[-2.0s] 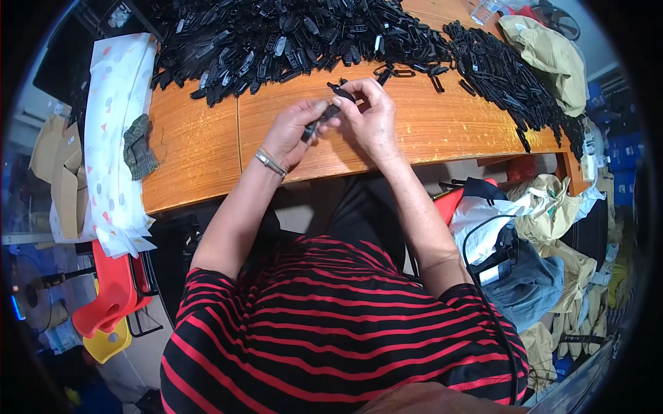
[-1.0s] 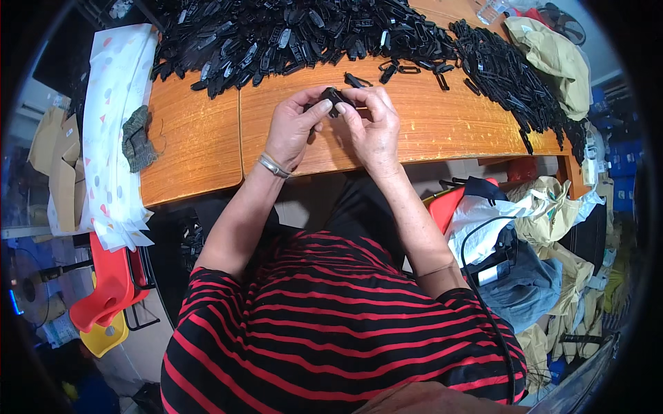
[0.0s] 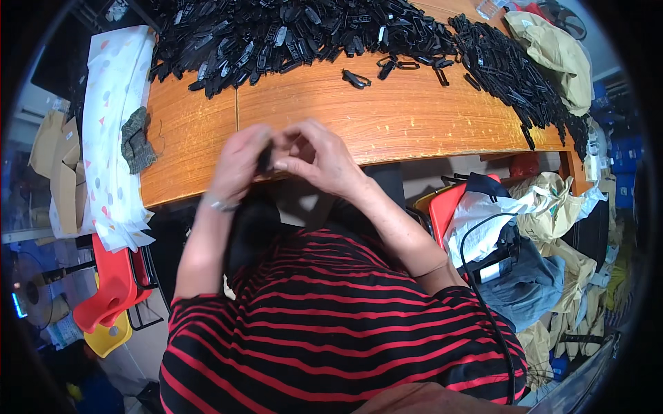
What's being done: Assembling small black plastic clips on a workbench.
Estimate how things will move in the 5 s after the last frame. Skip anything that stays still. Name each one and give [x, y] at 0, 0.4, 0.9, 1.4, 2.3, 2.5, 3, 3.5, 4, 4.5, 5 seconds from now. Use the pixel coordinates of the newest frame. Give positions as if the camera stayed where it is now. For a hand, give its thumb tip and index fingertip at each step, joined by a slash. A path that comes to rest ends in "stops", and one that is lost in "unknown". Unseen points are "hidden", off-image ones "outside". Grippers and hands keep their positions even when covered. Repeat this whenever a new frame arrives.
black plastic loop frame: [354, 81] [351, 77] [348, 85] [339, 85] [324, 85] stops
black plastic loop frame: [360, 79] [355, 76] [352, 84] [345, 85] [351, 98] [350, 105] [330, 97] [322, 118] [208, 168] [304, 133] [312, 142]
black plastic clip body: hidden hidden hidden [304, 89] [303, 90] [306, 93] [320, 94] [319, 117] [205, 167] [307, 132] [315, 141]
left hand: [269, 129]/[280, 147] [192, 158]/[190, 154] [291, 67]/[284, 61] [303, 93]/[295, 88] [303, 94]/[303, 86] [306, 95]/[305, 88] [317, 101]/[317, 91] [317, 104]/[325, 105] [205, 141]/[221, 154] [318, 139]/[314, 116] [324, 143]/[316, 133]
right hand: [285, 157]/[296, 128] [352, 80]/[359, 71] [357, 86]/[360, 82] [353, 83]/[351, 77] [361, 98]/[363, 92] [355, 106]/[358, 96] [329, 104]/[335, 92] [319, 124]/[335, 103] [309, 126]/[314, 105] [307, 133]/[305, 126] [303, 151]/[297, 136]

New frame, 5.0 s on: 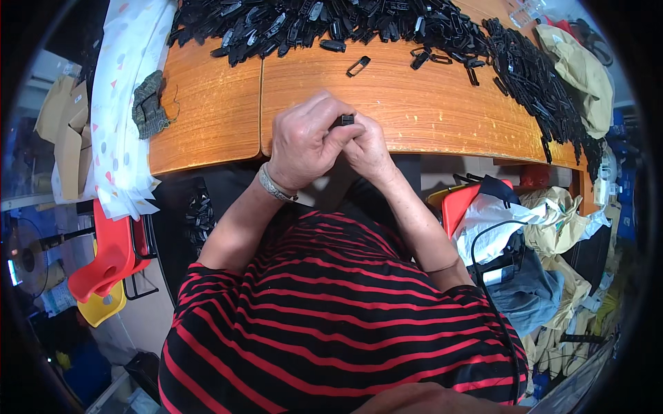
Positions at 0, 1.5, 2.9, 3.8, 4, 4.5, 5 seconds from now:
black plastic loop frame: [347, 120] [314, 133] [400, 69] [364, 72] [384, 87] [381, 90] [380, 93]
left hand: [355, 124]/[348, 112] [300, 88]/[304, 78] [391, 75]/[399, 53] [365, 85]/[355, 81] [379, 102]/[372, 95] [354, 76]/[356, 62] [333, 56]/[332, 46]
right hand: [330, 129]/[325, 113] [309, 143]/[313, 129] [405, 75]/[408, 57] [406, 76]/[419, 66] [375, 92]/[377, 93] [373, 97]/[378, 91] [371, 100]/[376, 94]

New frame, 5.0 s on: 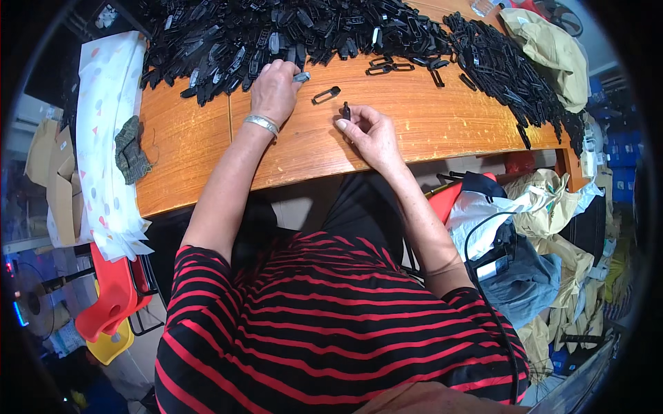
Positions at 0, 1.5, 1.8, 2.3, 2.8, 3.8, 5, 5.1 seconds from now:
black plastic loop frame: [325, 95] [325, 95] [325, 95] [324, 97] [338, 107] [323, 108] hidden hidden
black plastic loop frame: [346, 112] [317, 120] [307, 131] hidden hidden hidden hidden hidden
black plastic clip body: [298, 78] [312, 116] [304, 128] hidden hidden hidden hidden hidden
black plastic clip body: hidden hidden hidden [278, 80] [301, 92] [313, 101] hidden hidden
left hand: [297, 81]/[295, 71] [311, 111]/[322, 108] [302, 112]/[317, 124] [270, 81]/[280, 70] [295, 96]/[287, 88] [311, 110]/[309, 96] [182, 213]/[181, 202] [183, 201]/[182, 189]
right hand: [338, 120]/[342, 113] [316, 132]/[329, 105] [297, 143]/[303, 114] [331, 98]/[327, 84] [340, 102]/[344, 100] [323, 113]/[329, 102] [360, 87]/[363, 74] [372, 80]/[372, 68]

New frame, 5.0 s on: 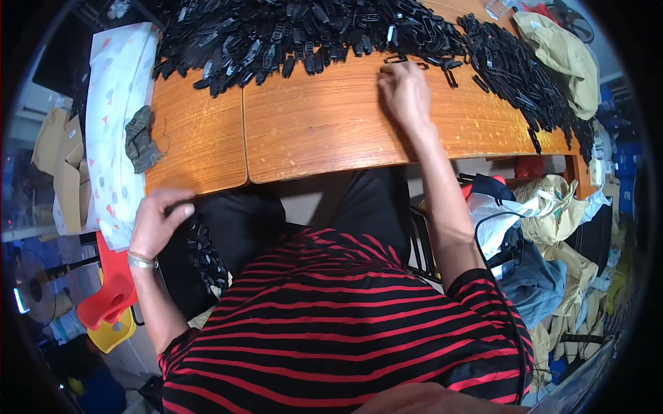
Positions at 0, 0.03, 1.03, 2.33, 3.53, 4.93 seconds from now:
black plastic loop frame: [389, 69] [389, 69] [354, 99] [357, 92] [350, 96] [336, 120]
black plastic clip body: hidden hidden [320, 91] [334, 85] [337, 96] [333, 117]
left hand: [189, 206]/[189, 195] [191, 194]/[190, 182] [320, 95]/[320, 83] [329, 83]/[333, 78] [336, 99]/[336, 88] [334, 100]/[343, 115]
right hand: [369, 84]/[372, 72] [381, 78]/[381, 65] [356, 102]/[359, 94] [356, 97]/[358, 92] [350, 101]/[357, 93] [322, 130]/[331, 100]

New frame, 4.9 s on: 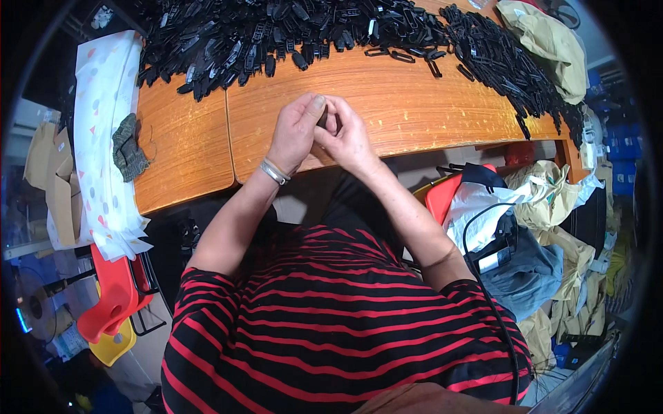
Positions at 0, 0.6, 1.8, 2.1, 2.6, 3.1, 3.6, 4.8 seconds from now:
black plastic clip body: hidden [301, 62] [317, 86] [321, 88] [309, 116] hidden hidden hidden
black plastic loop frame: [376, 52] [378, 53] [330, 89] [330, 92] [312, 119] hidden hidden hidden
black plastic clip body: hidden hidden hidden hidden hidden hidden [313, 54] [315, 81]
black plastic loop frame: hidden hidden hidden hidden hidden hidden [380, 69] [336, 89]
left hand: [321, 97]/[331, 111] [294, 65]/[298, 55] [319, 91]/[319, 81] [322, 96]/[322, 85] [302, 92]/[317, 109] [167, 200]/[165, 199] [313, 59]/[305, 52] [315, 84]/[313, 75]
right hand: [311, 127]/[319, 97] [385, 56]/[377, 47] [332, 97]/[335, 86] [328, 103]/[333, 88] [297, 129]/[312, 98] [387, 72]/[394, 64] [379, 74]/[387, 64] [337, 95]/[343, 93]

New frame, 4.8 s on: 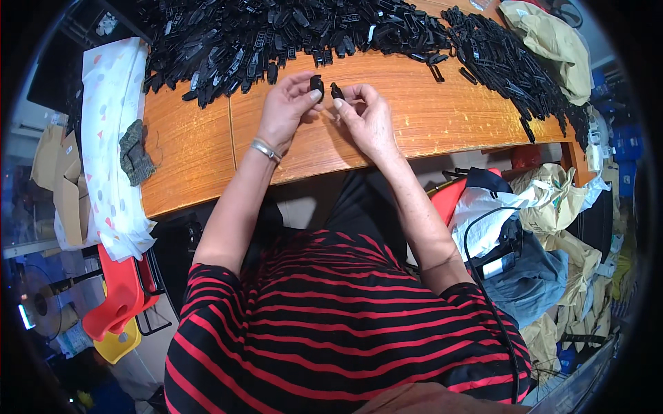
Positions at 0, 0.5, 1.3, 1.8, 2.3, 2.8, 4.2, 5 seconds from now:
black plastic clip body: [316, 87] [322, 92] [325, 109] hidden hidden hidden hidden hidden
black plastic loop frame: [337, 94] [333, 95] [327, 111] hidden hidden hidden hidden hidden
bunch of black plastic clip parts: hidden hidden hidden [441, 49] [363, 77] [360, 74] [369, 72] [369, 72]
black plastic loop frame: hidden hidden hidden hidden hidden [353, 93] [360, 93] [331, 106]
left hand: [316, 90]/[313, 81] [322, 98]/[321, 87] [326, 80]/[330, 100] [332, 58]/[326, 49] [315, 83]/[315, 73] [308, 105]/[307, 97] [316, 118]/[308, 105] [314, 101]/[315, 94]
right hand: [337, 101]/[344, 98] [332, 102]/[340, 93] [329, 114]/[339, 102] [428, 60]/[429, 44] [381, 80]/[371, 62] [360, 93]/[357, 85] [365, 96]/[366, 83] [329, 115]/[334, 105]

